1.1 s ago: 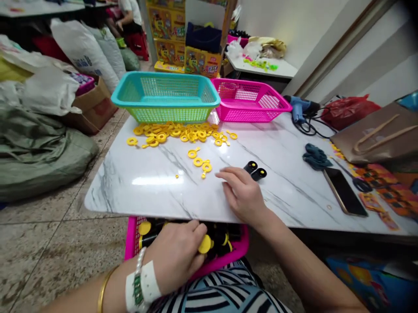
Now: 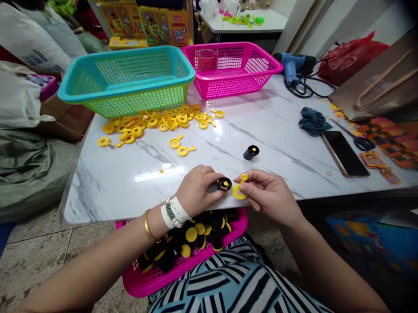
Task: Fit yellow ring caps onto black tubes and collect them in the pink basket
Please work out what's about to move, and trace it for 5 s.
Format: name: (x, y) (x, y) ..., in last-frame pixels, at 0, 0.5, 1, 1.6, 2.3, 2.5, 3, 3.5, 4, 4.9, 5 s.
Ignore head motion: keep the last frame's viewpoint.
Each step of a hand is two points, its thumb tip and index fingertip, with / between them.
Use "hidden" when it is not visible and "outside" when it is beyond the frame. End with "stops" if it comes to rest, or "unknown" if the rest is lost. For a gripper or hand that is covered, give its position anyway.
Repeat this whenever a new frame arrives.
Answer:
black tube: (221, 185) (215, 185) (216, 187) (216, 190) (214, 193) (215, 192) (200, 247) hidden hidden hidden hidden
yellow ring cap: (240, 190) (225, 183) (225, 181) (226, 187) (224, 186) (221, 185) (206, 240) hidden hidden hidden hidden
black tube: (251, 153) (251, 153) (251, 153) (251, 153) (251, 153) (251, 153) (251, 152) (217, 167) stops
yellow ring cap: (183, 151) (183, 151) (183, 151) (183, 151) (183, 151) (183, 151) (183, 151) (187, 148) (193, 155) (224, 178) (219, 167)
left hand: (224, 191)/(226, 182) (223, 190)/(224, 188) (231, 185)/(236, 188) (230, 174)/(229, 193) (228, 203)/(232, 189) (230, 195)/(229, 189) (205, 254)/(211, 231) (189, 159)/(188, 150) (197, 161)/(192, 152) (221, 187)/(210, 157) (223, 183)/(216, 158)
right hand: (238, 183)/(237, 181) (221, 174)/(229, 179) (222, 175)/(225, 176) (218, 176)/(221, 182) (218, 186)/(219, 189) (215, 183)/(219, 186) (251, 157)/(255, 142) (217, 174)/(214, 162) (217, 174)/(214, 162) (224, 176)/(229, 179) (220, 168)/(225, 168)

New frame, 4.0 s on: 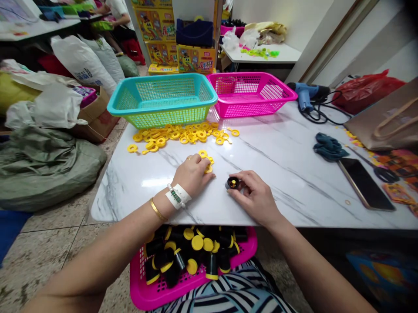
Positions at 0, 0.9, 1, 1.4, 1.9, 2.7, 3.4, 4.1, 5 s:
yellow ring cap: (209, 168) (240, 194) (236, 183) (236, 181) (236, 180) (238, 185) (235, 182) hidden hidden
pink basket of capped tubes: (191, 259) (191, 259) (191, 259) (191, 259) (191, 259) (191, 259) (191, 259) (191, 259) (211, 312)
left hand: (213, 175)/(209, 165) (237, 203)/(229, 173) (237, 199)/(232, 174) (235, 189)/(235, 183) (237, 188)/(236, 186) (241, 192)/(238, 184) (237, 191)/(236, 185) (223, 302)/(222, 259) outside/(251, 293)
right hand: (232, 189)/(230, 177) (241, 193)/(245, 196) (238, 184)/(241, 184) (233, 179)/(240, 178) (234, 179)/(241, 179) (239, 183)/(238, 182) (230, 183)/(236, 178) (257, 236)/(258, 229) (263, 275)/(257, 257)

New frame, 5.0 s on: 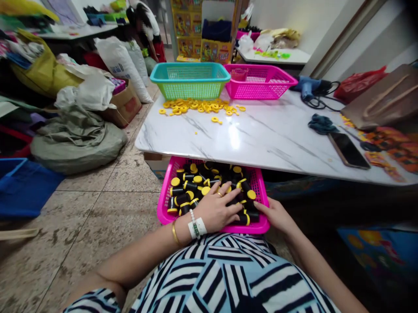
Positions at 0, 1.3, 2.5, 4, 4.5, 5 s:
pink basket of capped tubes: (213, 196) (229, 185) (297, 220) hidden hidden (309, 79)
empty pink basket: (258, 82) (258, 82) (258, 82) (258, 82) (284, 52) (171, 30)
left hand: (240, 217)/(243, 207) (206, 170)/(205, 167) (257, 179)/(259, 177) (257, 89)/(256, 79) (280, 45)/(275, 45) (168, 32)/(164, 33)
right hand: (253, 201)/(251, 197) (266, 201)/(258, 193) (353, 266)/(341, 249) unknown

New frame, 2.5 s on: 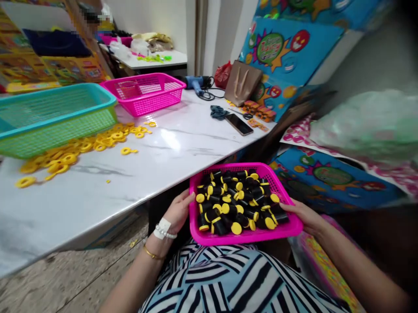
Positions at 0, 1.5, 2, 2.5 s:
pink basket of capped tubes: (240, 203) hidden hidden (183, 89)
empty pink basket: (144, 93) (144, 93) (156, 66) outside
left hand: (199, 192)/(202, 184) (151, 110)/(145, 100) (147, 65)/(143, 65) outside

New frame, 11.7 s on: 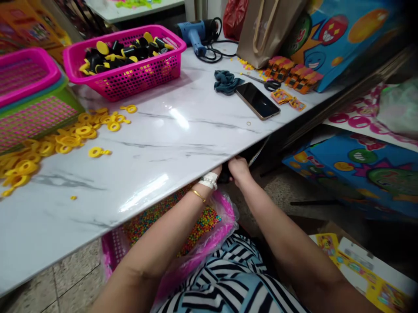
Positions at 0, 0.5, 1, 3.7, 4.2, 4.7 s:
bunch of black tubes: (224, 174) (212, 191) (157, 237) hidden (195, 225) (195, 225)
right hand: (222, 155)/(221, 156) (207, 174)/(205, 170) (174, 229)/(167, 209) unknown

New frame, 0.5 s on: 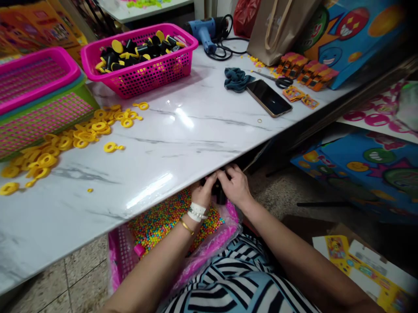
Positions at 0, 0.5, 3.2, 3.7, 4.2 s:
bunch of black tubes: (218, 189) (164, 232) hidden (201, 222) (201, 222)
left hand: (214, 173)/(214, 170) (160, 227)/(156, 211) unknown
right hand: (217, 170)/(214, 166) (186, 222)/(178, 203) unknown

